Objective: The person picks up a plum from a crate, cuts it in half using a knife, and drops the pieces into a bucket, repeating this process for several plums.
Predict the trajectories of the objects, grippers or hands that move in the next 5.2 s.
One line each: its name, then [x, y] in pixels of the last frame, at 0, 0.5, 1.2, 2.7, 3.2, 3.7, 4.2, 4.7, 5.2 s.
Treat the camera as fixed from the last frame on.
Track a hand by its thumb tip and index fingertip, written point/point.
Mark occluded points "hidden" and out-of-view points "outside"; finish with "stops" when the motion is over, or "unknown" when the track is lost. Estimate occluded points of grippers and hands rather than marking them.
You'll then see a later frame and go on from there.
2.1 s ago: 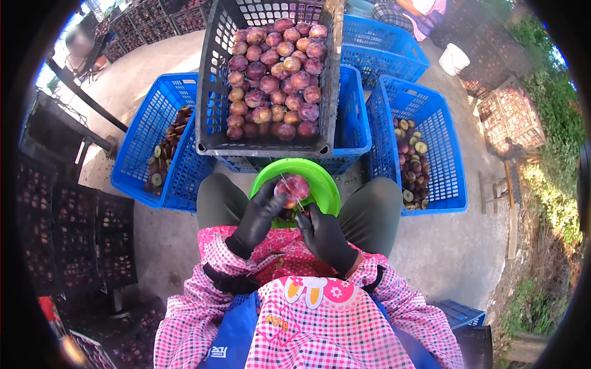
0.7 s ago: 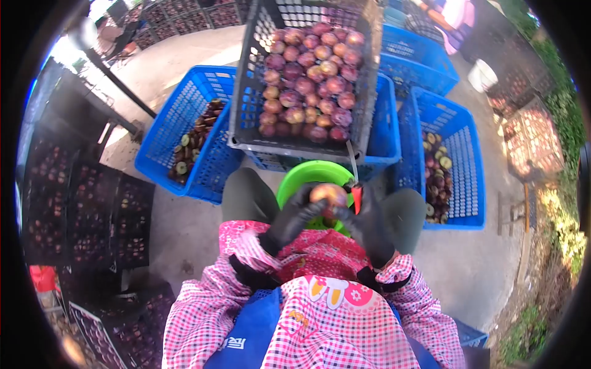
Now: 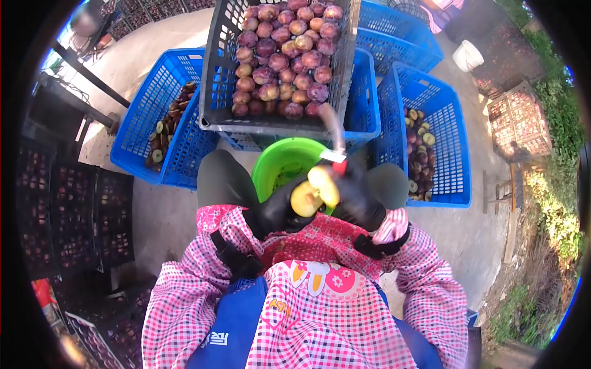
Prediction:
red-handled curved knife: [338, 150] [303, 171] [418, 142] [306, 171] [315, 186] [305, 182] stops
reddish-purple plum: [314, 193] [292, 195] hidden hidden hidden hidden hidden hidden hidden
reddish-purple plum: hidden hidden hidden [295, 176] [295, 162] [290, 163] [303, 168] stops
left hand: [312, 179]/[320, 202] [297, 199]/[297, 174] [291, 116]/[283, 111] [292, 174]/[304, 168] [292, 170]/[295, 147] [288, 169]/[291, 150] [291, 164]/[305, 155] [300, 174]/[300, 151] [302, 180]/[298, 155]
right hand: [320, 172]/[315, 167] [290, 201]/[300, 173] [412, 148]/[416, 146] [308, 193]/[317, 185] [315, 203]/[319, 193] [305, 198]/[312, 191] [303, 194]/[310, 189] [305, 199]/[311, 191] [305, 201]/[307, 196]

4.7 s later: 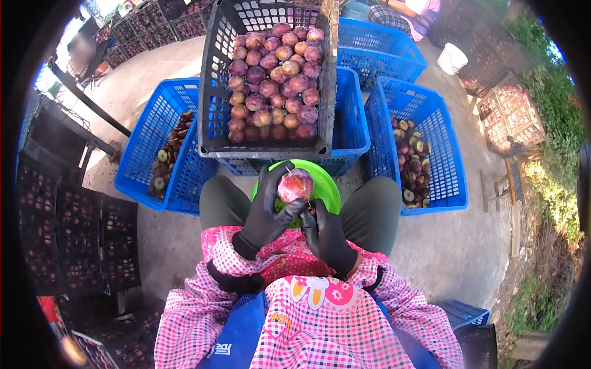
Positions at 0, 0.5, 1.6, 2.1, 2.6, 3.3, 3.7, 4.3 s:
red-handled curved knife: [305, 198] [301, 197] [346, 163] [284, 202] [431, 119] [332, 119] [339, 151] [328, 115]
reddish-purple plum: [295, 186] [296, 190] [288, 203] [292, 224] [416, 126] hidden hidden hidden
left hand: [292, 192]/[291, 171] [295, 198]/[291, 175] [287, 200]/[306, 196] [276, 197]/[303, 204] [160, 130]/[170, 128] [273, 1]/outside outside [279, 53]/[271, 39]
right hand: [300, 215]/[305, 207] [300, 217]/[302, 212] [334, 182]/[322, 179] [285, 225]/[290, 201] [405, 129]/[417, 128] [323, 123]/[337, 116] [324, 147]/[337, 137] [318, 123]/[330, 116]

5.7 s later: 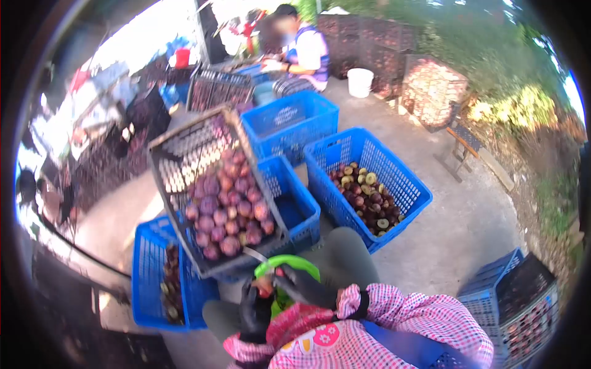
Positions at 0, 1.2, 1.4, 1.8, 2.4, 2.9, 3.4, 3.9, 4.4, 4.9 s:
red-handled curved knife: [268, 264] [278, 284] [292, 284] [290, 260] [279, 285] [275, 284] [278, 286] [282, 286] [279, 277] [279, 266]
orange-red plum: [264, 285] [273, 292] [265, 288] [280, 275] [264, 278] [265, 280] [266, 281] [270, 279] [269, 276] [283, 284]
left hand: [249, 290]/[254, 278] [280, 297]/[268, 281] [255, 288]/[267, 279] [263, 274]/[280, 269] [258, 283]/[263, 272] [261, 284]/[258, 271] [262, 285]/[263, 271] [266, 288]/[266, 275] [277, 287]/[260, 268] [268, 288]/[287, 291]
right hand: [274, 279]/[274, 271] [284, 292]/[292, 291] [293, 280]/[298, 297] [283, 277]/[282, 264] [283, 295]/[289, 292] [279, 296]/[283, 290] [282, 297]/[283, 289] [284, 296]/[285, 290] [286, 292]/[288, 292] [272, 289]/[279, 269]

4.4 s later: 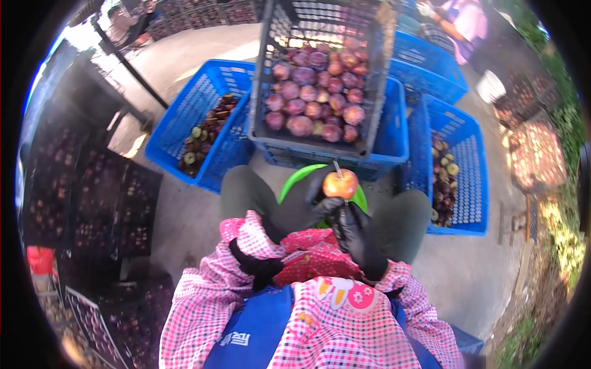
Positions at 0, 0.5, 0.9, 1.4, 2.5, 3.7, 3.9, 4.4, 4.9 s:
red-handled curved knife: [344, 192] [358, 183] [347, 202] [317, 245] [441, 137] [328, 182] [330, 186] [347, 184] [328, 193]
orange-red plum: [340, 184] [344, 203] [339, 211] [324, 232] [423, 150] hidden hidden hidden hidden
large reddish-purple plum: [299, 126] [299, 126] [299, 126] [299, 126] [299, 126] [317, 184] [320, 186] [316, 174] [316, 179]
left hand: [340, 203]/[334, 169] [325, 195]/[338, 211] [328, 196]/[345, 200] [320, 217]/[327, 220] [225, 135]/[232, 136] [301, 176]/[324, 181] [307, 178]/[325, 184] [318, 180]/[318, 160] [317, 186]/[316, 170]
right hand: [340, 212]/[338, 214] [334, 201]/[353, 185] [320, 222]/[346, 200] [326, 248]/[330, 220] [425, 147]/[427, 147] [328, 198]/[337, 196] [329, 201]/[340, 197] [342, 202]/[341, 204] [328, 209]/[336, 207]

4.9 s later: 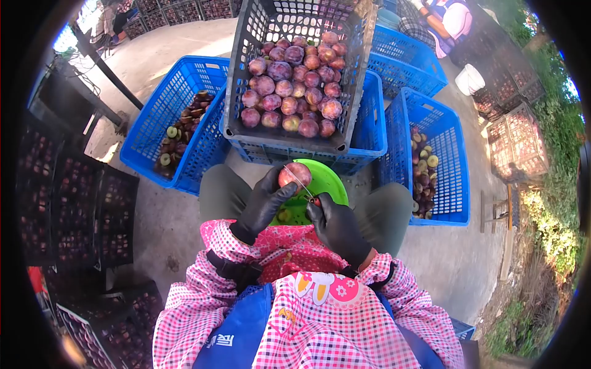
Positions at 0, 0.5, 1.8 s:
red-handled curved knife: [307, 192] [308, 189] [347, 182]
left hand: [296, 185]/[294, 168] [293, 174]/[307, 168] [299, 178]/[296, 162]
right hand: [308, 208]/[316, 205] [308, 205]/[314, 200] [324, 199]/[333, 191]

